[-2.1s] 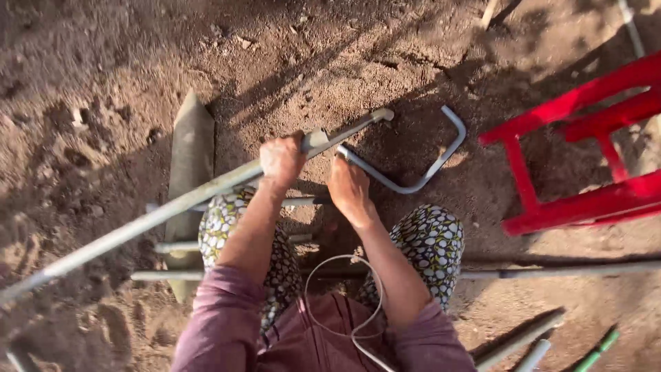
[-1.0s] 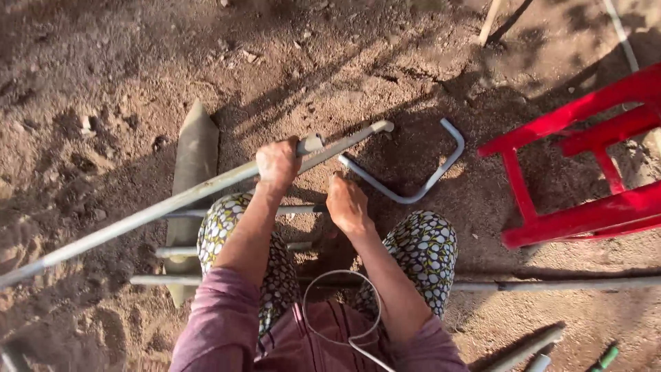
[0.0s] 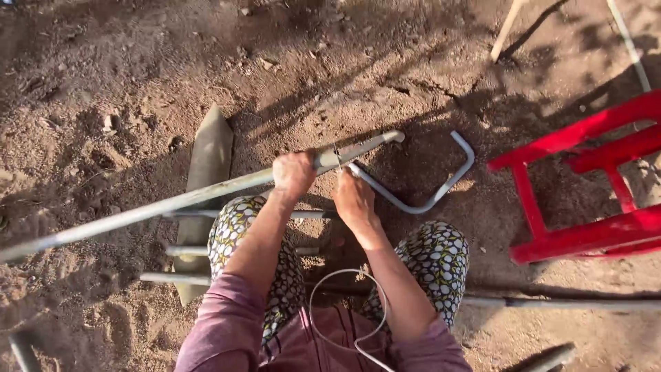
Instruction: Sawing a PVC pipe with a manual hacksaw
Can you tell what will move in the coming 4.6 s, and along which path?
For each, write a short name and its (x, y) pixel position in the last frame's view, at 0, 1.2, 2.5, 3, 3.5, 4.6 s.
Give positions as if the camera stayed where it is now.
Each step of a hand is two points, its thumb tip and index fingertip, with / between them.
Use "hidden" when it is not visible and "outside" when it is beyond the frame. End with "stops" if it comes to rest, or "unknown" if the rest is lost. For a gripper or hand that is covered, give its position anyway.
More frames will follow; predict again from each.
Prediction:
long gray PVC pipe with socket end: (165, 207) (167, 208) (161, 211) (157, 226) (156, 214) (155, 214)
thin metal hacksaw blade: (336, 150) (342, 159) (336, 150) (329, 147) (332, 147) (335, 168)
left hand: (311, 162)/(306, 161) (314, 163)/(305, 154) (311, 152)/(299, 147) (299, 148)/(294, 134) (303, 153)/(302, 143) (295, 155)/(292, 144)
right hand: (343, 173)/(340, 172) (347, 189)/(348, 187) (346, 180)/(345, 176) (347, 183)/(343, 182) (345, 175)/(343, 177) (351, 208)/(348, 208)

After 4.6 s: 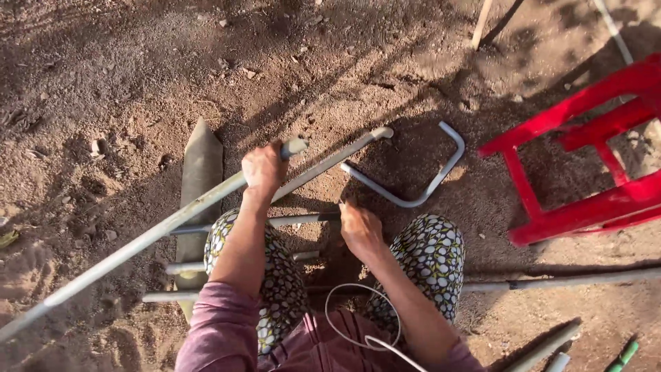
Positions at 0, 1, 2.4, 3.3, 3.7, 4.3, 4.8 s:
long gray PVC pipe with socket end: (150, 238) (144, 250) (133, 251) (120, 278) (143, 256) (182, 236) (186, 230)
thin metal hacksaw blade: (324, 170) (318, 154) (363, 121) (373, 118) (358, 110) (334, 114) (337, 117)
left hand: (283, 162)/(279, 152) (298, 171)/(287, 162) (283, 171)/(275, 158) (275, 190)/(266, 174) (291, 178)/(285, 180) (332, 176)/(320, 176) (342, 169)/(332, 162)
right hand: (344, 208)/(342, 208) (330, 182)/(330, 180) (376, 175)/(366, 189) (366, 165)/(357, 172) (365, 163)/(354, 173) (364, 186)/(358, 190) (366, 186)/(361, 180)

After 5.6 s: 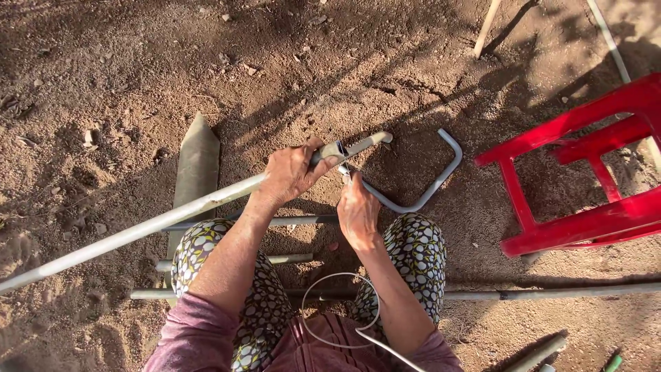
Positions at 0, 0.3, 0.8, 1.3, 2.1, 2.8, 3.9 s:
long gray PVC pipe with socket end: (165, 220) (168, 216) (160, 219) (153, 221) (160, 235) (173, 207) (138, 236)
thin metal hacksaw blade: (335, 134) (335, 132) (332, 139) (326, 142) (332, 139) (322, 123) (311, 119)
left hand: (332, 160)/(320, 153) (331, 161)/(320, 154) (322, 163)/(312, 149) (298, 151)/(291, 147) (308, 158)/(300, 150) (300, 136)/(286, 124) unknown
right hand: (351, 184)/(352, 172) (350, 180)/(349, 174) (342, 170)/(340, 166) (341, 175)/(337, 171) (338, 167)/(335, 162) (337, 160)/(337, 149) (333, 166)/(334, 155)

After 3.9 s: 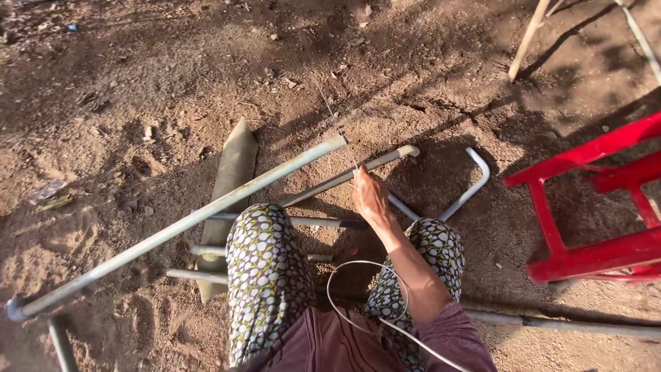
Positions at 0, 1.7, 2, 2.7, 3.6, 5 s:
thin metal hacksaw blade: (340, 131) (340, 121) (337, 113) (329, 126) (335, 139) (339, 137)

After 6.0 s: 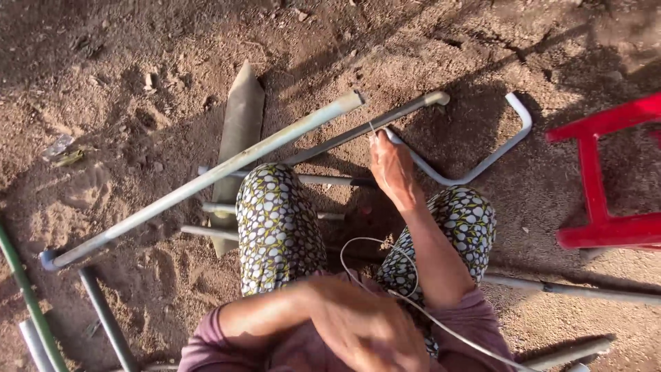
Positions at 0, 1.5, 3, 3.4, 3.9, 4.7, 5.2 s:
long gray PVC pipe with socket end: (205, 180) (197, 187) (201, 165) (218, 158) (227, 166) (226, 172) (230, 172)
thin metal hacksaw blade: (362, 98) (374, 115) (377, 121) (392, 119) (403, 111) (390, 120) (385, 110)
left hand: (385, 364)/(382, 350) (339, 133)/(331, 126) (341, 144)/(340, 133) (353, 141)/(355, 137) (368, 132)/(362, 130) (358, 121)/(344, 115) (343, 115)/(342, 107)
right hand: (374, 138)/(378, 139) (382, 152)/(381, 145) (386, 152)/(384, 151) (394, 161)/(393, 162) (406, 145)/(408, 143) (402, 163)/(404, 158) (397, 148)/(397, 147)

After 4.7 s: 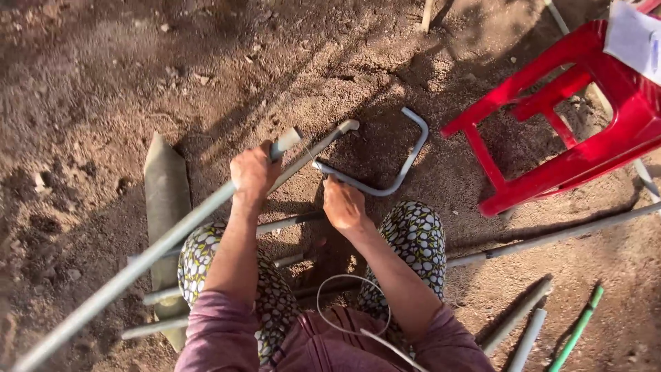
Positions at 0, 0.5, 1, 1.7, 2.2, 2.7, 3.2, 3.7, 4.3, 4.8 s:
long gray PVC pipe with socket end: (157, 251) (162, 249) (156, 250) (146, 265) (136, 275) (134, 278) (129, 273) stops
thin metal hacksaw blade: (308, 152) (301, 145) (305, 153) (305, 165) (300, 153) (296, 155) (298, 168) (298, 161) (294, 152) (293, 150)
left hand: (279, 161)/(264, 158) (264, 159)/(261, 152) (269, 164)/(264, 156) (262, 169)/(258, 164) (267, 171)/(257, 169) (273, 178)/(263, 170) (270, 176)/(260, 169) (269, 176)/(259, 172) (267, 177)/(261, 164) (263, 172)/(260, 163)
right hand: (330, 186)/(331, 181) (322, 174)/(321, 174) (326, 186)/(328, 187) (325, 194)/(325, 192) (315, 189)/(316, 187) (314, 181)/(312, 181) (312, 190)/(312, 191) (313, 190)/(311, 185) (310, 176)/(308, 174) (311, 175)/(309, 172)

